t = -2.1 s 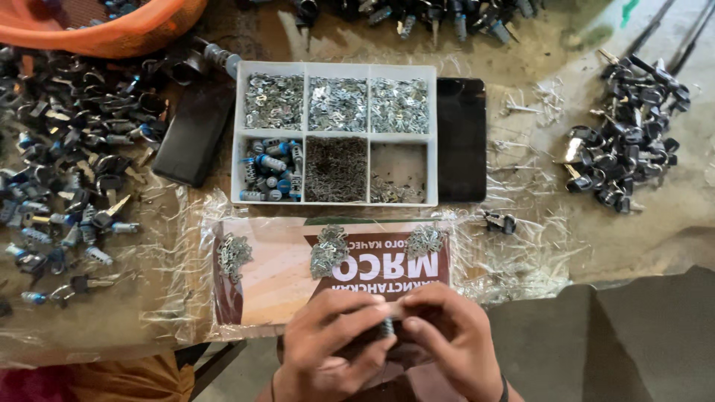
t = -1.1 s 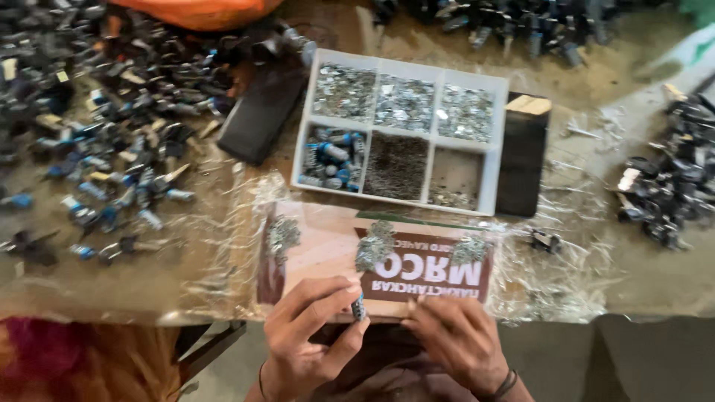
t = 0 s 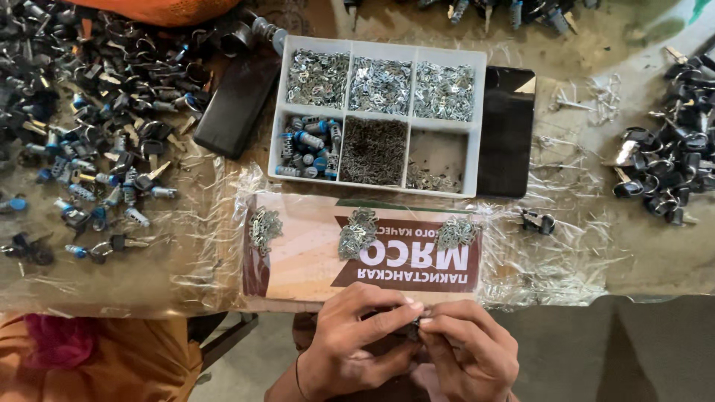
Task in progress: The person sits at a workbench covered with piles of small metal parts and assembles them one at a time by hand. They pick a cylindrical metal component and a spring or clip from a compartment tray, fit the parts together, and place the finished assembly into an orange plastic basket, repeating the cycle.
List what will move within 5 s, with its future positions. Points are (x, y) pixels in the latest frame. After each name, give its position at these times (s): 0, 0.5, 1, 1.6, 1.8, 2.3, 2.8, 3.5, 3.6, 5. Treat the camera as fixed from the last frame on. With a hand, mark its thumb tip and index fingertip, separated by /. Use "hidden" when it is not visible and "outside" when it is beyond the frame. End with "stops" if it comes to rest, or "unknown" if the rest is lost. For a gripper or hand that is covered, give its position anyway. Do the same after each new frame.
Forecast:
metal lock cylinder with blue cap: (413, 327) (422, 319) (425, 318) (365, 315) (249, 312) (270, 299) (272, 305) (399, 321) (404, 322) (373, 306)
left hand: (416, 347)/(418, 307) (416, 341)/(417, 304) (413, 344)/(409, 311) (354, 335)/(338, 306) (265, 326)/(232, 304) (282, 310)/(254, 288) (283, 314)/(255, 294) (398, 339)/(390, 305) (405, 344)/(397, 304) (376, 321)/(366, 289)
right hand: (424, 325)/(430, 318) (428, 327)/(436, 320) (435, 327)/(439, 305) (387, 314)/(383, 294) (299, 300)/(299, 262) (318, 309)/(315, 273) (351, 308)/(340, 284) (444, 328)/(446, 320) (433, 335)/(438, 330) (417, 311)/(457, 265)

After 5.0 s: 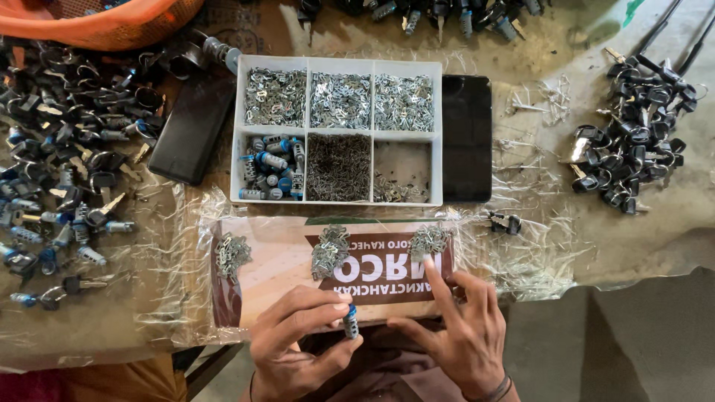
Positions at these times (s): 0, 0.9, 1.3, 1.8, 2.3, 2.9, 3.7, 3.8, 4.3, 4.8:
metal lock cylinder with blue cap: (351, 322) (386, 340) (387, 334) (314, 322) (341, 329) (338, 327) (369, 336) (377, 340) (378, 338) (386, 341)
left hand: (356, 337)/(342, 306) (386, 359)/(377, 325) (383, 352)/(376, 324) (320, 337)/(302, 310) (349, 341)/(333, 312) (344, 339)/(328, 312) (372, 353)/(361, 321) (377, 358)/(369, 320) (380, 357)/(368, 323) (393, 358)/(379, 329)
right hand: (397, 320)/(433, 270) (390, 349)/(407, 332) (399, 335)/(396, 315) (345, 322)/(357, 276) (362, 299)/(364, 291) (352, 319)/(352, 282) (394, 355)/(399, 346) (394, 362)/(398, 353) (408, 349)/(414, 341) (399, 350)/(401, 335)

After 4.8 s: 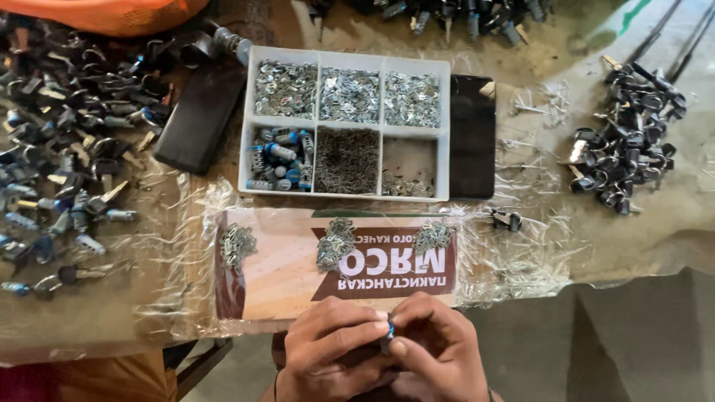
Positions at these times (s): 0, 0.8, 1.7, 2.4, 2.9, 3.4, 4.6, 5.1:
metal lock cylinder with blue cap: (388, 336) (383, 332) (394, 327) (200, 351) (304, 323) (343, 325) (416, 319) (379, 293)
left hand: (395, 353)/(382, 322) (384, 346)/(375, 314) (394, 349)/(386, 316) (220, 361)/(179, 338) (313, 342)/(289, 311) (351, 345)/(331, 308) (406, 334)/(412, 312) (375, 301)/(378, 284)
right hand: (399, 346)/(401, 330) (417, 333)/(418, 325) (398, 347)/(406, 330) (261, 316)/(257, 266) (351, 332)/(353, 323) (384, 318)/(388, 311) (417, 325)/(426, 315) (496, 231)/(514, 212)

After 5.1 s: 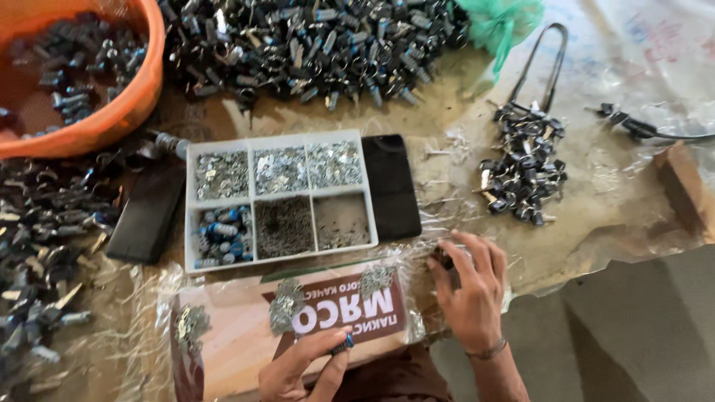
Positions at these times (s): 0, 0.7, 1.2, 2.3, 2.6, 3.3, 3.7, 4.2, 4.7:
metal lock cylinder with blue cap: (341, 345) (350, 344) (346, 358) (342, 196) hidden hidden hidden hidden hidden
black-headed keys on a ring: (442, 258) (394, 337) (362, 358) (360, 204) hidden hidden hidden hidden hidden
left hand: (340, 354)/(338, 336) (348, 350)/(347, 337) (330, 360)/(334, 352) (277, 356)/(259, 347) (276, 348)/(259, 335) (299, 349)/(266, 318) (307, 323)/(263, 285) (288, 312)/(249, 270) (239, 236)/(239, 230)
right hand: (436, 263)/(445, 244) (392, 335)/(392, 319) (362, 350)/(359, 340) (361, 187)/(357, 187) (389, 214)/(376, 177) (362, 354)/(365, 338) (340, 356)/(344, 345) (340, 348)/(345, 339) (317, 345)/(319, 338)

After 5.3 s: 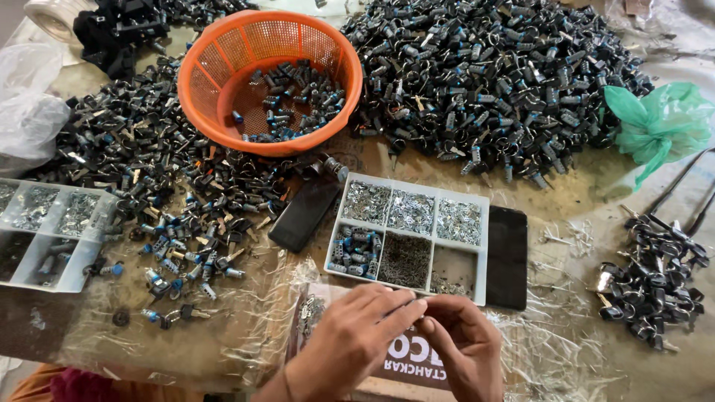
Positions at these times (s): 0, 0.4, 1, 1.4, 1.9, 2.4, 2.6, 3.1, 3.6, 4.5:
metal lock cylinder with blue cap: (416, 323) (428, 321) (399, 268) (404, 261) (396, 269) (402, 273) (403, 274) (405, 276) stops
left hand: (393, 326)/(416, 300) (425, 336)/(425, 304) (404, 282)/(397, 252) (403, 275)/(398, 247) (403, 282)/(400, 252) (412, 287)/(405, 257) (411, 286)/(406, 258) (407, 286)/(407, 260) (413, 294)/(412, 271) (409, 292)/(410, 268)
right hand: (426, 322)/(427, 305) (434, 331)/(438, 322) (426, 260)/(432, 242) (416, 252)/(419, 244) (417, 270)/(414, 271) (417, 271)/(418, 277) (418, 273)/(419, 277) (417, 274)/(418, 276) (420, 283)/(417, 279) (417, 287)/(416, 285)

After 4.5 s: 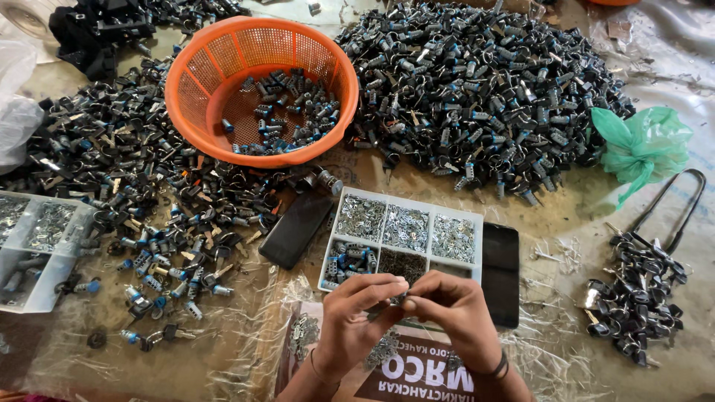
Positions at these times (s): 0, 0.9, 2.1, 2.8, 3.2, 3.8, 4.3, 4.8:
left hand: (403, 308)/(404, 284) (406, 308)/(408, 292) (402, 301)/(393, 269) (400, 302)/(394, 271) (400, 301)/(396, 275) (406, 305)/(394, 274) (403, 306)/(399, 277) (403, 307)/(403, 279)
right hand: (410, 302)/(409, 299) (412, 313)/(415, 307) (411, 276)/(412, 273) (411, 285)/(411, 294) (409, 294)/(409, 296) (413, 293)/(411, 295) (407, 298)/(414, 293) (404, 303)/(410, 297)

